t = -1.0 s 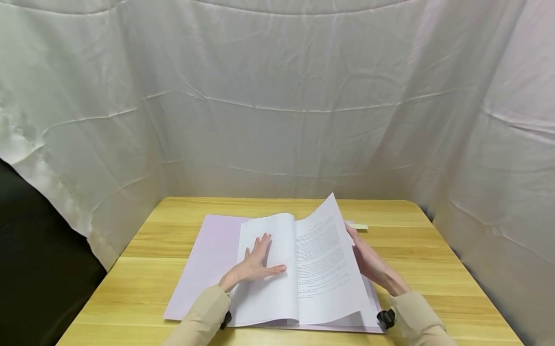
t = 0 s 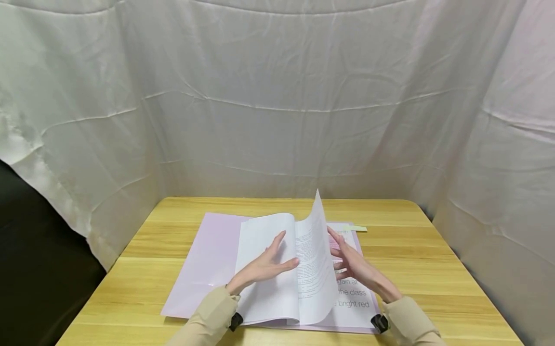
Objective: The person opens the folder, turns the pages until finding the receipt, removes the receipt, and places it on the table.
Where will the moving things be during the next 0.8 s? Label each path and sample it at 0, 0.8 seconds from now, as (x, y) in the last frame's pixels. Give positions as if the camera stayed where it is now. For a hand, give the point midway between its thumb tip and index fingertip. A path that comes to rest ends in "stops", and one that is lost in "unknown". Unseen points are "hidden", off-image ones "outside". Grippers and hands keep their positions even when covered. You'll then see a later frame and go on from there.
white printed page: (317, 262) (300, 256)
left hand: (294, 244) (295, 231)
right hand: (334, 231) (322, 234)

